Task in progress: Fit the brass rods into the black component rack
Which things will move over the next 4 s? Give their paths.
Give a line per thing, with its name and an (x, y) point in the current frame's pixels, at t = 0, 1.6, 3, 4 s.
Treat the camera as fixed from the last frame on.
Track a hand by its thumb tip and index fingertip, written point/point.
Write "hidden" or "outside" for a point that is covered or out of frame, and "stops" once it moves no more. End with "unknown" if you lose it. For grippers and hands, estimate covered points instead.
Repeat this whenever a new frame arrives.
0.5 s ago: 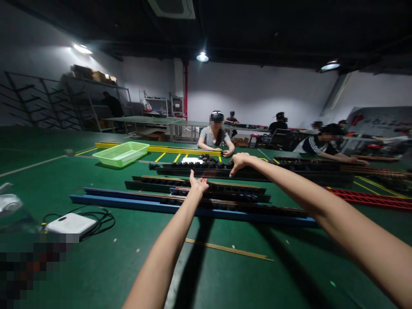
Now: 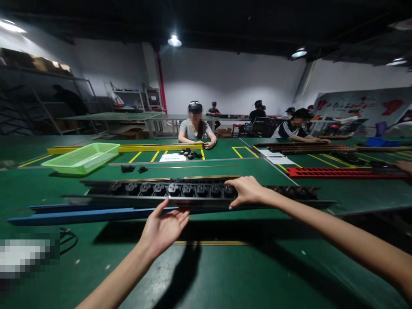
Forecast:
black component rack: (201, 193) (204, 219) stops
left hand: (171, 200)/(181, 202) (181, 223)/(187, 220) (218, 226)/(219, 210) (199, 217)/(200, 210)
right hand: (231, 209)/(225, 186) (224, 230)/(220, 208) (232, 228)/(227, 212) (209, 219)/(206, 210)

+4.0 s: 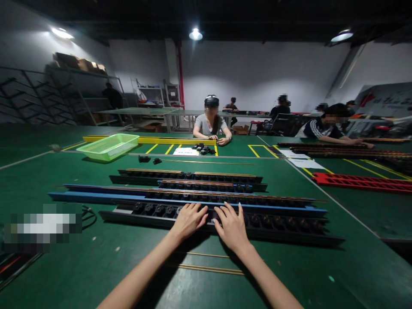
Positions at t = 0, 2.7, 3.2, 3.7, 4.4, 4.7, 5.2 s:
black component rack: (211, 221) (190, 224) (190, 224) (190, 224) (188, 224) (181, 221) (179, 220)
thin brass rod: (209, 255) (209, 255) (208, 262) (261, 258) (277, 241) stops
thin brass rod: (206, 267) (206, 267) (208, 261) (261, 258) (281, 243) stops
thin brass rod: (209, 270) (209, 270) (209, 263) (261, 261) (272, 254) stops
right hand: (216, 219)/(214, 208) (249, 289)/(241, 259) (247, 269)/(237, 260) (293, 262)/(283, 256) (326, 227)/(314, 218) (306, 220)/(294, 212) (290, 220)/(280, 211)

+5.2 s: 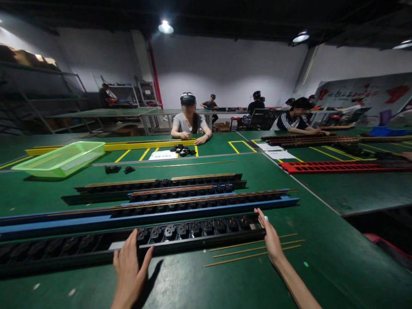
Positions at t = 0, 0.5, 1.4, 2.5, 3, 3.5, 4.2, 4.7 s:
thin brass rod: (254, 242) (254, 242) (254, 242) (209, 262) (203, 264) (204, 255) (202, 225) (204, 224)
thin brass rod: (260, 248) (260, 248) (260, 248) (221, 259) (226, 260) (231, 258) stops
thin brass rod: (254, 256) (254, 256) (254, 256) (219, 260) (222, 261) stops
left hand: (146, 248)/(136, 230) (160, 247)/(154, 228) (153, 249)/(146, 231) (188, 270)/(197, 261) (182, 266)/(184, 268) (178, 264)/(187, 257) (185, 240)/(188, 225) (185, 240)/(187, 224)
right hand: (267, 218)/(259, 208) (267, 219)/(258, 208) (264, 228)/(262, 214) (228, 263)/(212, 260) (221, 260)/(215, 263) (227, 253)/(221, 254) (223, 225)/(214, 221) (223, 226)/(214, 221)

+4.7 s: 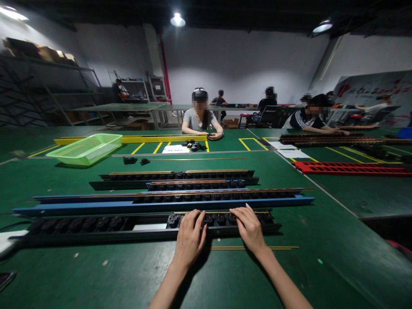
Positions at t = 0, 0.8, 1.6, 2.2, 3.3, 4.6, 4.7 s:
left hand: (203, 227)/(205, 212) (174, 223)/(174, 205) (161, 219)/(160, 206) (184, 222)/(183, 208) (170, 221)/(169, 212) stops
right hand: (239, 217)/(230, 212) (242, 218)/(232, 212) (243, 219)/(232, 212) (281, 212)/(276, 208) (266, 213)/(265, 215) stops

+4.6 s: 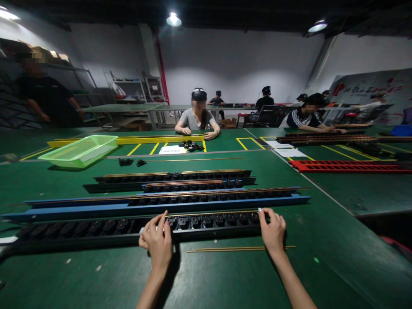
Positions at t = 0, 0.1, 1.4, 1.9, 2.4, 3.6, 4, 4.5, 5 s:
left hand: (165, 222)/(167, 213) (165, 223)/(167, 213) (211, 223)/(213, 207) (208, 225)/(210, 208) (209, 225)/(210, 209) (208, 224)/(210, 209) (208, 223)/(210, 208) (208, 223)/(210, 208) (184, 219)/(187, 207)
right hand: (261, 212)/(260, 214) (261, 212)/(261, 214) (209, 222)/(208, 205) (208, 222)/(208, 206) (215, 224)/(217, 205) (233, 216)/(232, 203) stops

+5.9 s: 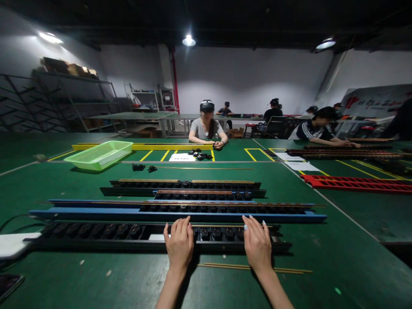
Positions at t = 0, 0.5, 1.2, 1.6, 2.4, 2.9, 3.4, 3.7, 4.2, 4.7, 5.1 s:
left hand: (190, 228)/(191, 218) (188, 228)/(191, 219) (220, 241)/(221, 222) (212, 238)/(214, 220) (198, 233)/(200, 217) (194, 232)/(196, 218) (190, 231)/(193, 218) (188, 231)/(191, 218) (186, 231)/(188, 218) (191, 231)/(193, 218) (198, 233)/(201, 219)
right hand: (248, 231)/(244, 218) (228, 238)/(224, 220) (227, 239)/(222, 222) (229, 239)/(223, 221) stops

